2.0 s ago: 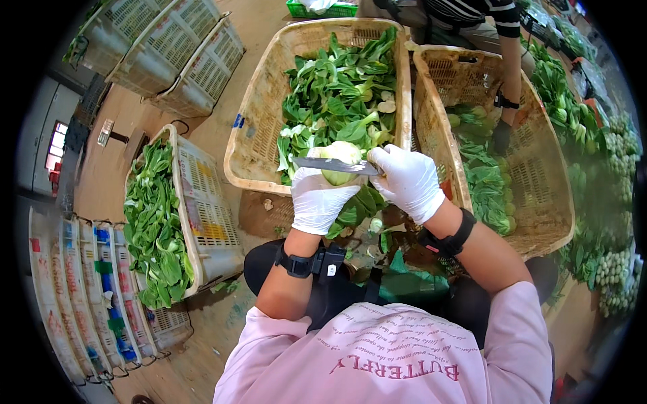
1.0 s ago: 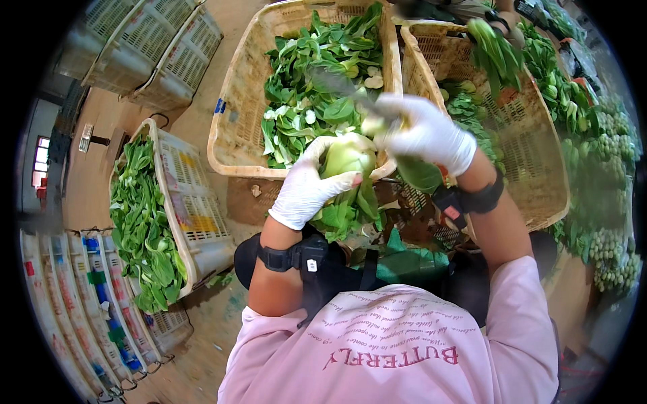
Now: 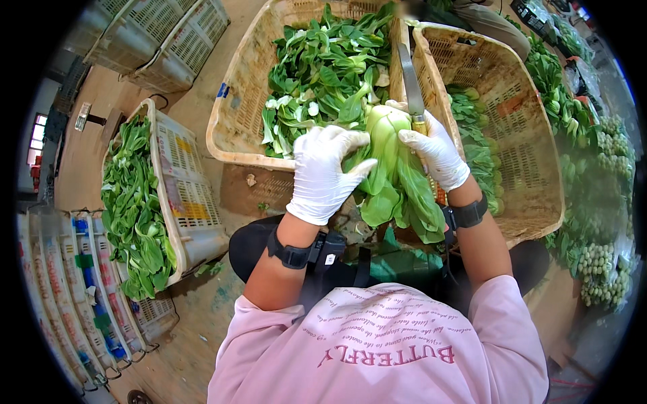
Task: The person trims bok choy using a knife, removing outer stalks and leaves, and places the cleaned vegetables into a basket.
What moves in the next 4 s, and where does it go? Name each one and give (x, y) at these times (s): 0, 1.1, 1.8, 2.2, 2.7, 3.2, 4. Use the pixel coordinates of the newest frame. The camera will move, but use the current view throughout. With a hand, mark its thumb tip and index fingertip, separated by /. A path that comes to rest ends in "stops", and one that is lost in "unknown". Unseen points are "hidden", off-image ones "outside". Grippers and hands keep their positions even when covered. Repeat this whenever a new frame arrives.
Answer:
knife with wooden handle: (413, 93) (454, 103) (457, 94) (490, 97) (434, 122) (454, 119) (520, 175)
bok choy head: (394, 167) (409, 161) (358, 160) (340, 171) (361, 167) (299, 141) (493, 195)
left hand: (371, 161)/(364, 140) (385, 168)/(360, 110) (335, 118)/(348, 105) (287, 121)/(333, 95) (320, 140)/(355, 104) (261, 124)/(309, 110) (504, 176)/(478, 124)
right hand: (400, 131)/(392, 104) (414, 131)/(427, 104) (430, 124)/(422, 113) (465, 113)/(454, 106) (411, 149)/(409, 153) (432, 146)/(431, 147) (498, 194)/(494, 174)

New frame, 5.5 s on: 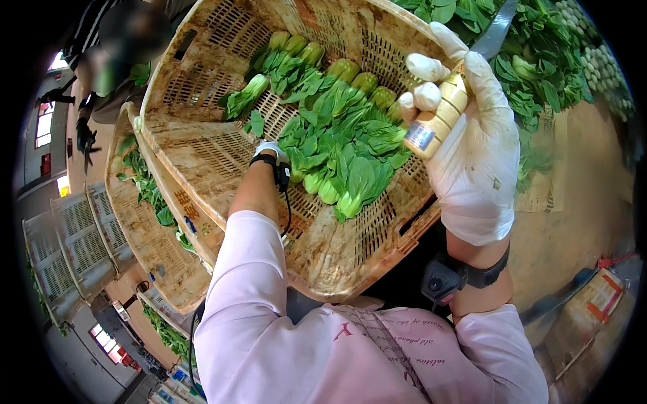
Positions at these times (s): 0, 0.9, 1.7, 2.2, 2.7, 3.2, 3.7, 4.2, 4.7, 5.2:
knife with wooden handle: (479, 56) (191, 215) (155, 280) (151, 317) (172, 288) (146, 286) (164, 252) (212, 183) (330, 73) (377, 35)
bok choy head: (301, 157) (197, 163) (186, 222) (203, 242) (207, 249) (231, 244) (371, 187) hidden hidden hidden
bok choy head: (321, 170) (321, 170) (321, 170) (321, 170) (321, 170) (321, 170) (321, 170) (321, 170) (287, 139) (232, 90)
left hand: (284, 161)/(276, 157) (183, 255)/(182, 228) (175, 316)/(184, 297) (176, 327)/(164, 310) (184, 322)/(164, 326) (164, 331)/(163, 304) (173, 304)/(180, 273) (214, 146)/(234, 133) (307, 143)/(304, 143) (226, 89)/(246, 82)
right hand: (479, 64)/(431, 36) (206, 261)/(205, 239) (172, 304)/(168, 280) (169, 323)/(159, 317) (185, 295)/(180, 284) (168, 302)/(170, 292) (286, 264)/(290, 249) (403, 112)/(361, 102) (303, 117)/(303, 120) (308, 80)/(326, 61)

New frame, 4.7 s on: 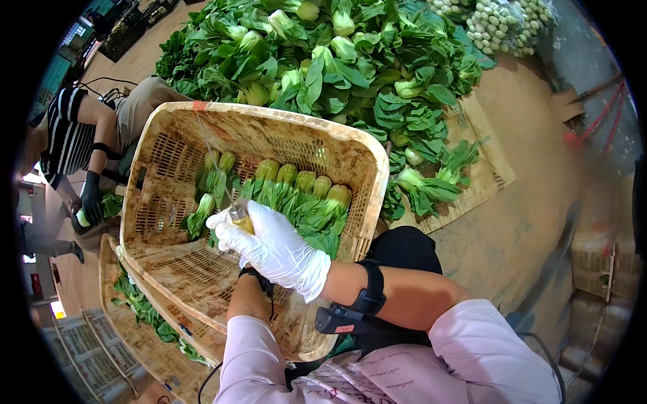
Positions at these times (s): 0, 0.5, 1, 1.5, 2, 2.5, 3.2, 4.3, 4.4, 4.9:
knife with wooden handle: (227, 192) (244, 155) (184, 261) (192, 375) outside (150, 366) (172, 361) (194, 383) (198, 392) (170, 373)
bok choy head: (214, 244) (189, 206) (170, 302) (207, 379) (206, 396) (196, 400) (221, 378) (255, 389) (259, 396) (224, 387)
left hand: (264, 240)/(263, 241) (181, 213)/(195, 204) (208, 355)/(156, 342) (201, 395)/(176, 373) (199, 403)/(185, 397) outside/(176, 397) (179, 387)/(161, 398) (220, 396)/(214, 387) (221, 395)/(220, 389) (201, 399)/(196, 376)
right hand: (218, 225)/(226, 226) (216, 201)/(229, 181) (186, 304)/(198, 283) (202, 381)/(194, 373) (193, 397)/(189, 398) (173, 381)/(172, 370) (188, 375)/(188, 364) outside/(214, 382) outside/(221, 390) (179, 384)/(187, 375)

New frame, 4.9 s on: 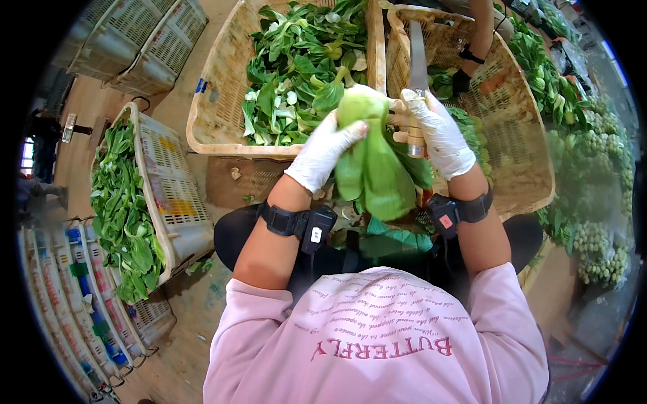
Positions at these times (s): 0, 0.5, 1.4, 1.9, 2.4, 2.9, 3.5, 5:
knife with wooden handle: (418, 76) (439, 65) (428, 80) (502, 99) (546, 157) (564, 163) (580, 171) (497, 103)
bok choy head: (371, 151) (373, 148) (363, 120) (441, 156) (502, 141) (597, 132) hidden hidden
bok choy head: (436, 158) (436, 158) (436, 158) (436, 158) (436, 158) (436, 158) (436, 158) (453, 105)
left hand: (364, 122)/(365, 110) (330, 103)/(354, 95) (377, 126)/(337, 89) (435, 175)/(422, 135) (434, 152)/(437, 147) (454, 154)/(463, 139) (432, 144)/(424, 143) (461, 115)/(426, 72)
right hand: (408, 88)/(396, 99) (422, 92)/(408, 99) (396, 127)/(399, 100) (489, 121)/(456, 100) (539, 152)/(526, 139) (594, 154)/(582, 149) (581, 167)/(576, 164) (493, 124)/(493, 115)

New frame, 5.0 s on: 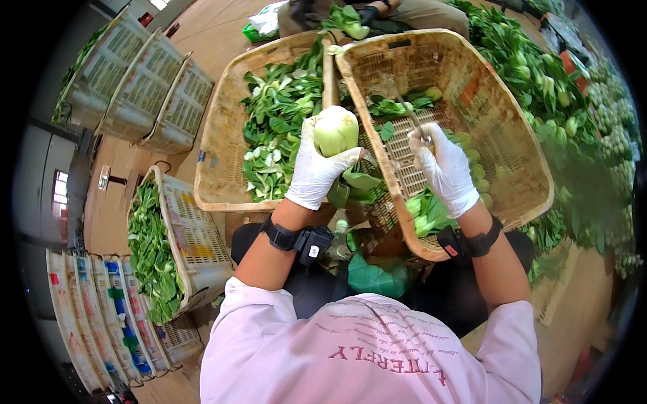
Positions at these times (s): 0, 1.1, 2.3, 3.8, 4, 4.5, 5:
knife with wooden handle: (416, 121) (314, 128) (314, 151) (547, 178) (603, 185) (559, 140) (551, 145)
bok choy head: (340, 149) (212, 190) (317, 221) (500, 165) (584, 132) hidden hidden
left hand: (361, 153)/(331, 121) (251, 186)/(226, 166) (262, 169)/(252, 158) (360, 150)/(364, 144) (381, 148)/(386, 143) (447, 138)/(446, 138) (408, 214)/(401, 209)
right hand: (414, 146)/(415, 136) (319, 140)/(324, 135) (323, 197)/(309, 180) (532, 187)/(533, 176) (597, 167)/(590, 169) (554, 142)/(548, 132) (548, 137)/(540, 132)

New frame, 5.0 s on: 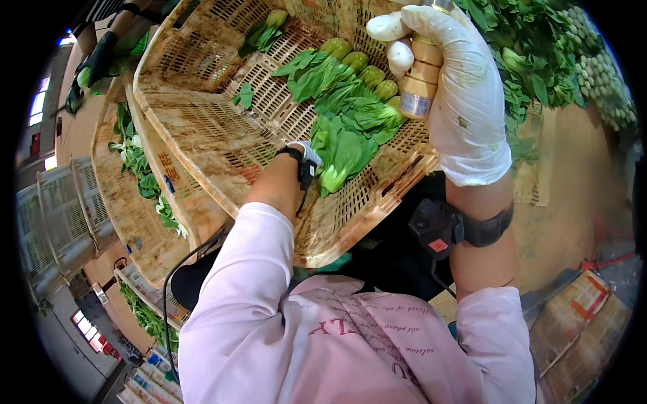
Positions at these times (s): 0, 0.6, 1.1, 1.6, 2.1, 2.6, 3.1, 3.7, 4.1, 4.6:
knife with wooden handle: (435, 15) (242, 48) (131, 192) (138, 271) (137, 255) (117, 279) (127, 273) (122, 254) (131, 242) (132, 251)
bok choy head: (326, 146) (214, 103) (132, 276) (140, 277) (147, 297) (152, 303) (158, 301) (145, 286) (166, 291) (169, 289)
left hand: (318, 163)/(310, 159) (216, 98)/(256, 105) (162, 269)/(120, 237) (150, 267)/(132, 259) (146, 290)/(134, 277) (148, 292)/(137, 268) (161, 295)/(144, 270) (162, 273)/(127, 270) (144, 287)/(134, 271) (192, 294)/(165, 254)
right hand: (415, 2)/outside (221, 127)/(261, 81) (152, 237)/(156, 204) (148, 261)/(138, 263) (141, 244)/(140, 242) (136, 296)/(122, 272) (148, 285)/(138, 271) (139, 280)/(132, 249) (148, 272)/(149, 237) (161, 295)/(144, 235)

